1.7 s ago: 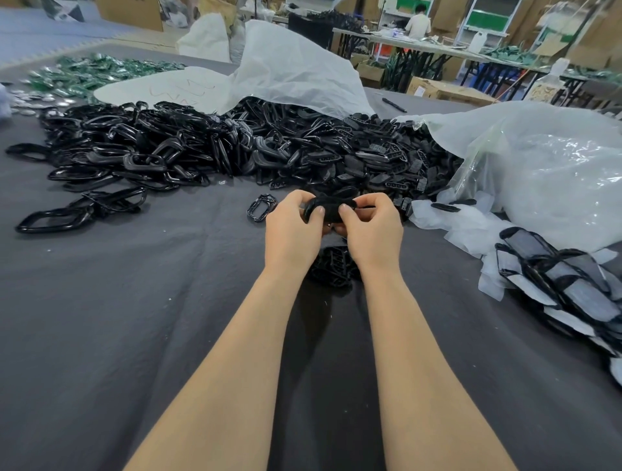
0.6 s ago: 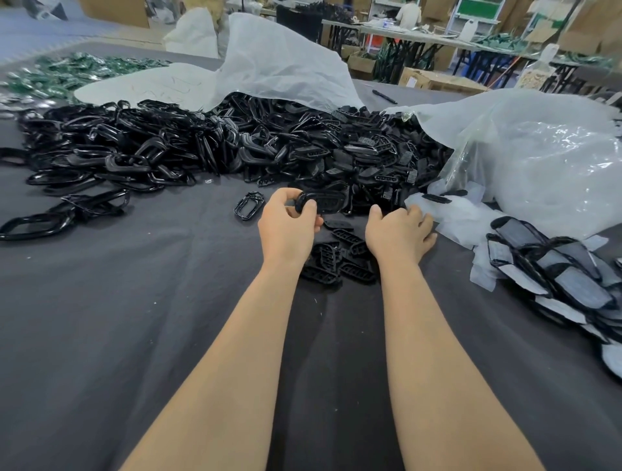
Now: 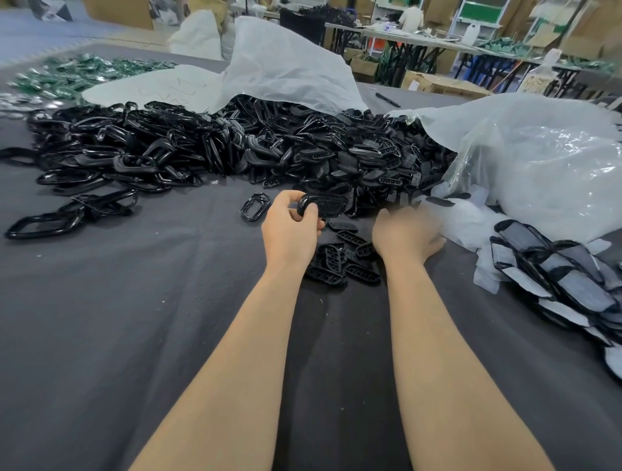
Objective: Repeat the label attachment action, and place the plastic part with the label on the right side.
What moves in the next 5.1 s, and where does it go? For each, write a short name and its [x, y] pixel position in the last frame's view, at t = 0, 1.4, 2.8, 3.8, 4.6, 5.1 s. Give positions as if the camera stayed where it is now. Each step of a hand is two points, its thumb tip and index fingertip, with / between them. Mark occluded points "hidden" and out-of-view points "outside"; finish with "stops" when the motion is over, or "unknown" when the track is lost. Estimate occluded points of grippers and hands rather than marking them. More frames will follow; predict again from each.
black oval plastic buckle: [323, 205] [320, 204] [311, 198] [328, 199] stops
translucent white label: hidden [397, 198] [330, 191] [333, 199] stops
right hand: [385, 211]/[403, 213] [416, 197]/[417, 185] [343, 192]/[345, 185] [342, 198]/[347, 191] [342, 199]/[336, 199] [339, 197]/[339, 196]

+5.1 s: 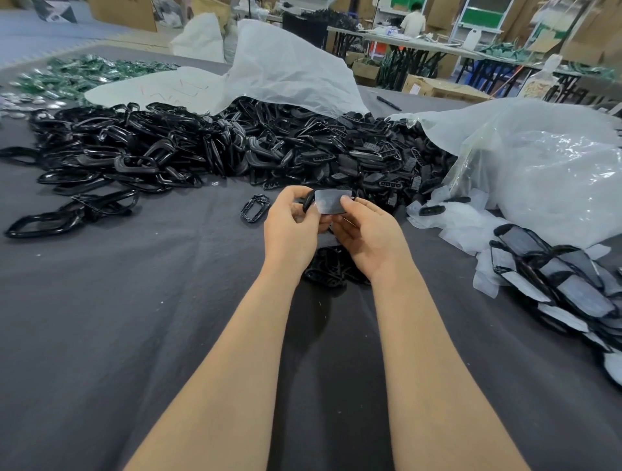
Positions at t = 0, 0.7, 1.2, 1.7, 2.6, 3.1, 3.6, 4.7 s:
black oval plastic buckle: [328, 200] [329, 205] [326, 201] [325, 201] [307, 198] [323, 198] [329, 201] [330, 205]
translucent white label: [331, 201] [331, 205] [328, 201] [327, 201] [309, 197] [326, 198] [330, 202] [330, 205]
left hand: [316, 205]/[319, 194] [320, 203]/[317, 198] [316, 202]/[314, 198] [318, 202]/[316, 200] [304, 198]/[303, 193] [315, 197]/[318, 196] [318, 198]/[321, 195] [320, 207]/[320, 199]
right hand: [339, 200]/[339, 198] [342, 201]/[334, 203] [349, 196]/[350, 190] [342, 195]/[344, 195] [324, 199]/[322, 200] [341, 192]/[339, 196] [341, 199]/[344, 197] [348, 199]/[343, 200]

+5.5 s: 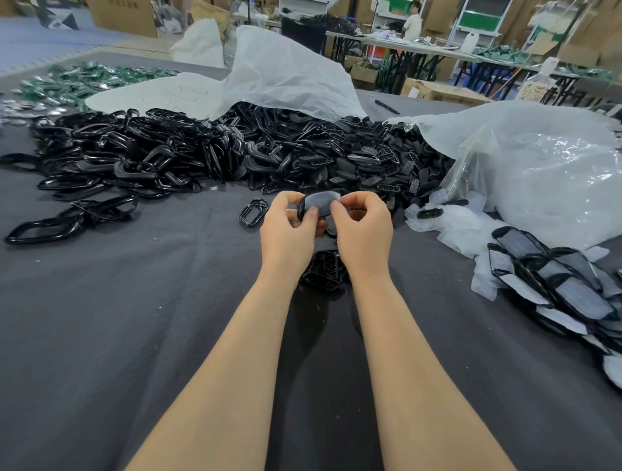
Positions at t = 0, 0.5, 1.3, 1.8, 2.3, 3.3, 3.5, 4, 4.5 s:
black oval plastic buckle: [320, 204] [304, 201] [322, 203] [326, 205] [323, 206] [316, 204] [312, 207] [313, 203] [318, 203]
translucent white label: [322, 203] [306, 199] [324, 203] [328, 205] [324, 205] [316, 203] [316, 203] [376, 188] [383, 175]
left hand: [313, 208]/[312, 199] [302, 201]/[300, 194] [314, 204]/[319, 199] [318, 205]/[321, 195] [318, 206]/[316, 197] [316, 208]/[316, 202] [316, 205]/[313, 200] [304, 206]/[305, 197] [312, 205]/[319, 202]
right hand: [335, 203]/[338, 200] [323, 205]/[322, 202] [339, 200]/[335, 205] [339, 205]/[339, 203] [338, 203]/[334, 203] [326, 205]/[331, 203] [330, 199]/[334, 198] [383, 195]/[385, 191] [376, 189]/[377, 183]

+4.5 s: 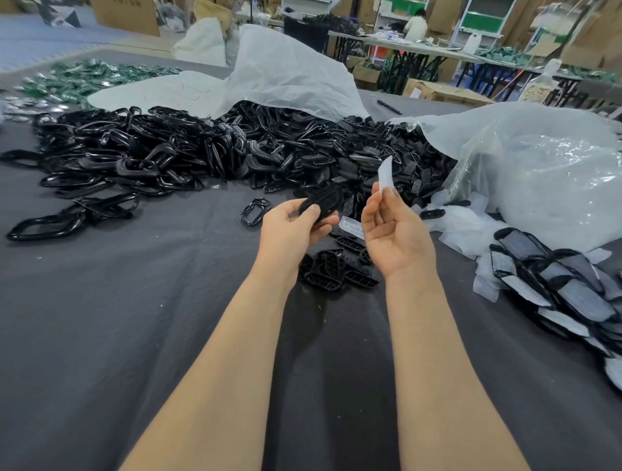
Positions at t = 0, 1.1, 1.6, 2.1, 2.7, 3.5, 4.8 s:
black oval plastic buckle: [320, 203] [325, 211] [326, 207] [329, 209] [328, 207] [329, 213] [328, 205]
translucent white label: [386, 176] [332, 211] [330, 209] [334, 210] [330, 208] [333, 214] [330, 205]
right hand: [378, 189]/[379, 184] [343, 205]/[350, 203] [341, 203]/[356, 194] [340, 209]/[335, 206] [339, 205]/[337, 202] [341, 206]/[329, 212] [346, 211]/[338, 207]

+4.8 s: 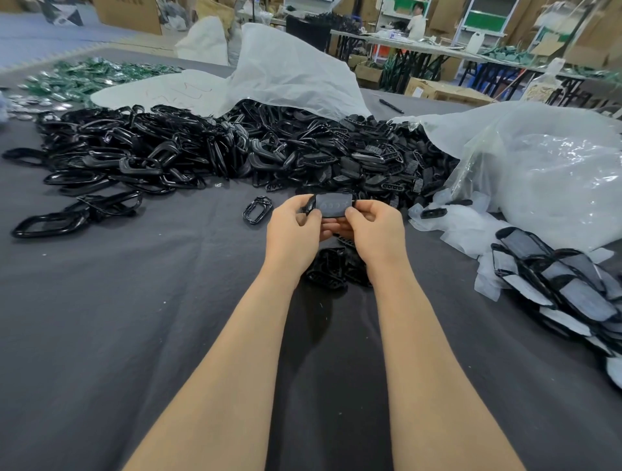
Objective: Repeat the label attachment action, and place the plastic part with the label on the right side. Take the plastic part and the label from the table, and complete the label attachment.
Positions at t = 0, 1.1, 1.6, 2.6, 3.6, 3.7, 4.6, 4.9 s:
black oval plastic buckle: [330, 204] [327, 208] [337, 213] [542, 244] [521, 244] stops
translucent white label: [332, 204] [330, 208] [339, 213] [547, 245] [522, 244] stops
black oval plastic ring: [258, 210] [258, 210] [258, 210] [258, 210] [263, 206] [281, 208] [299, 208] [294, 207]
left hand: [314, 211]/[326, 198] [318, 200]/[321, 195] [329, 210]/[326, 194] [529, 237]/[514, 228] [255, 197]/[241, 192] [271, 197]/[264, 191] [279, 206]/[283, 198] [276, 204]/[279, 197]
right hand: [348, 210]/[341, 206] [339, 210]/[339, 207] [353, 206]/[353, 208] [565, 249]/[577, 248] [278, 210]/[270, 198] [295, 211]/[286, 197] [371, 215]/[358, 204] [347, 220]/[342, 218]

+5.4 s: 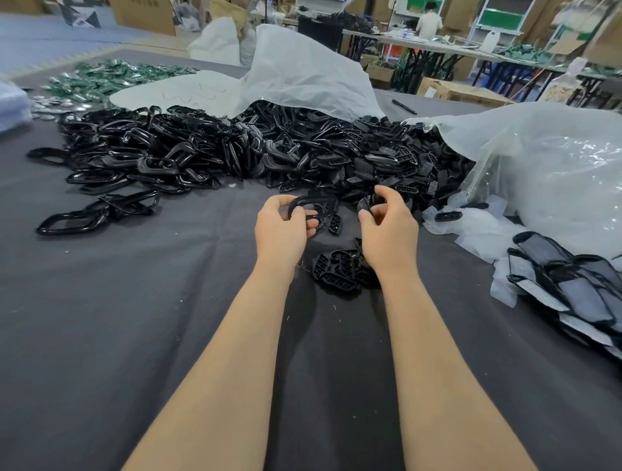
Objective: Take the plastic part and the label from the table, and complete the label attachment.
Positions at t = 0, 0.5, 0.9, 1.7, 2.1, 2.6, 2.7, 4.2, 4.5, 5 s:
translucent white label: hidden hidden hidden hidden hidden [386, 237] [385, 238] [333, 205] [336, 203] [339, 203]
black oval plastic ring: [311, 208] [313, 208] [320, 204] [335, 208] [332, 216] [318, 208] [320, 209] [332, 201] stops
small black plastic insert: [367, 205] [357, 197] [329, 209] [336, 209] [333, 217] [321, 208] [322, 209] hidden hidden hidden
left hand: [294, 207]/[297, 197] [296, 207]/[299, 194] [304, 204]/[312, 190] [330, 207]/[327, 197] [325, 211]/[328, 209] [310, 206]/[309, 197] [312, 207]/[310, 197] [323, 205]/[326, 193] stops
right hand: [365, 208]/[370, 188] [359, 191]/[356, 190] [343, 208]/[336, 202] [345, 207]/[351, 205] [340, 211]/[347, 214] [376, 237]/[385, 230] [376, 238]/[382, 234] [349, 201]/[347, 199] [351, 199]/[350, 200] [354, 198]/[357, 198]

